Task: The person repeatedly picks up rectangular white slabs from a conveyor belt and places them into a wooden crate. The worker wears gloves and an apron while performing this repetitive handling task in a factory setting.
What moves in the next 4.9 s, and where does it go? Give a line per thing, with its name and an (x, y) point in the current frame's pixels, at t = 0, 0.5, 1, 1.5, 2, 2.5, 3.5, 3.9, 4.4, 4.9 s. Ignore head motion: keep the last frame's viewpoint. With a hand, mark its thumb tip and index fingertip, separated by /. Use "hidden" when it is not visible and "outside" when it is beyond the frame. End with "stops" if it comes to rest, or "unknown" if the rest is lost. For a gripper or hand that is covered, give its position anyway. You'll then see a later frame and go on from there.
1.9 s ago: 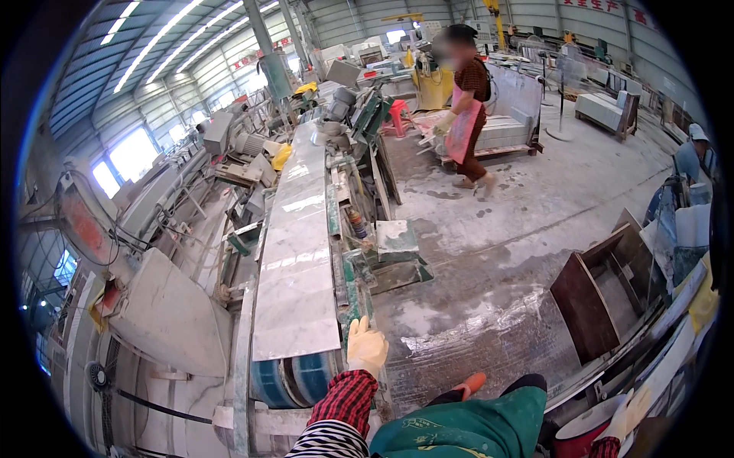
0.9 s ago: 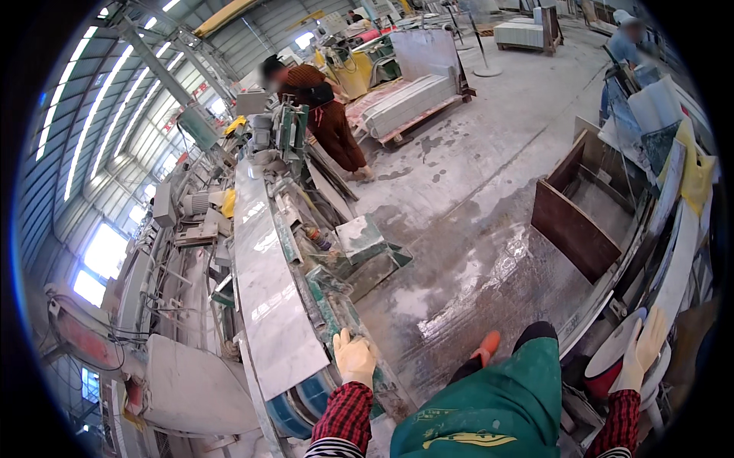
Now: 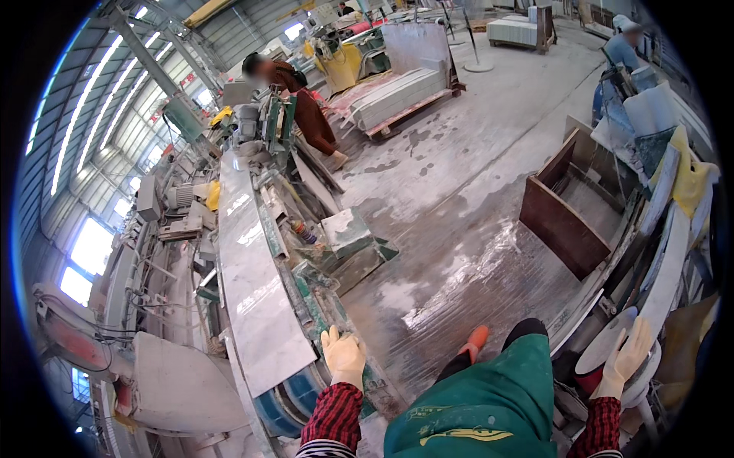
rectangular white marble slab: (654, 311) (656, 312) (653, 334) (343, 336) (288, 395) (291, 387) (290, 377) hidden hidden hidden
left hand: (361, 343)/(355, 344) (361, 337)/(359, 335) (353, 330)/(339, 324) (349, 338)/(356, 321) (285, 404)/(285, 396) (284, 397)/(288, 391) (292, 393)/(287, 386) (400, 334)/(398, 322) (388, 340)/(385, 329) (380, 372)/(366, 364)
right hand: (629, 330)/(642, 317) (632, 327)/(658, 308) (655, 290)/(661, 268) (409, 350)/(376, 339) (546, 267)/(543, 246) (653, 304)/(664, 294) (645, 328)/(654, 319) (640, 323)/(648, 323) (649, 311)/(662, 306) (645, 294)/(659, 289)

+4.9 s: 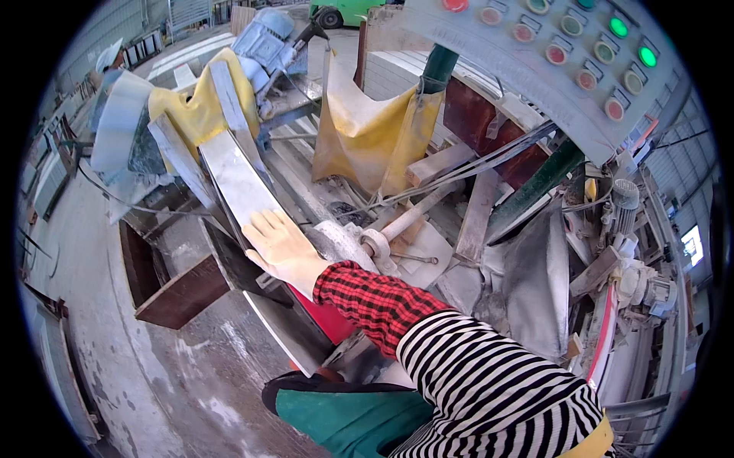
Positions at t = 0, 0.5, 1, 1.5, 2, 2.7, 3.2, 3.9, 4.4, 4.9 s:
rectangular white marble slab: (255, 206) (255, 206) (255, 206) (255, 206) (255, 206) (263, 236) (259, 254) outside outside outside
right hand: (254, 253)/(253, 232) (258, 260)/(252, 237) (265, 264)/(258, 241) (274, 268)/(260, 247) (262, 254)/(268, 229) (281, 275)/(283, 234) (229, 245)/(221, 225) outside (196, 371)/(181, 364) (237, 276)/(231, 266)

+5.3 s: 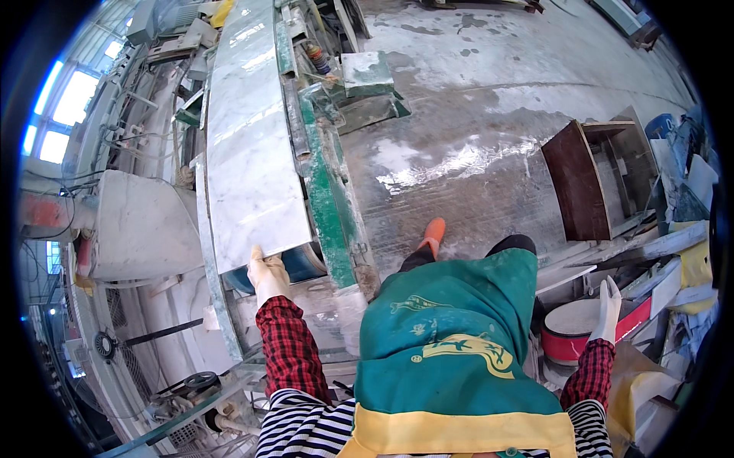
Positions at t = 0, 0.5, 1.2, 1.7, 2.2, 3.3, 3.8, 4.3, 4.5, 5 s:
left hand: (253, 246)/(260, 242) (249, 243)/(254, 237) (242, 248)/(252, 272) (298, 223)/(304, 224) (371, 209)/(368, 203) (369, 214)/(363, 217) (368, 214)/(362, 222) (370, 213)/(362, 220) stops
right hand: (604, 281)/(609, 276) (604, 285)/(608, 278) (623, 281)/(627, 273) (629, 310)/(637, 310) (625, 313)/(633, 311) unknown

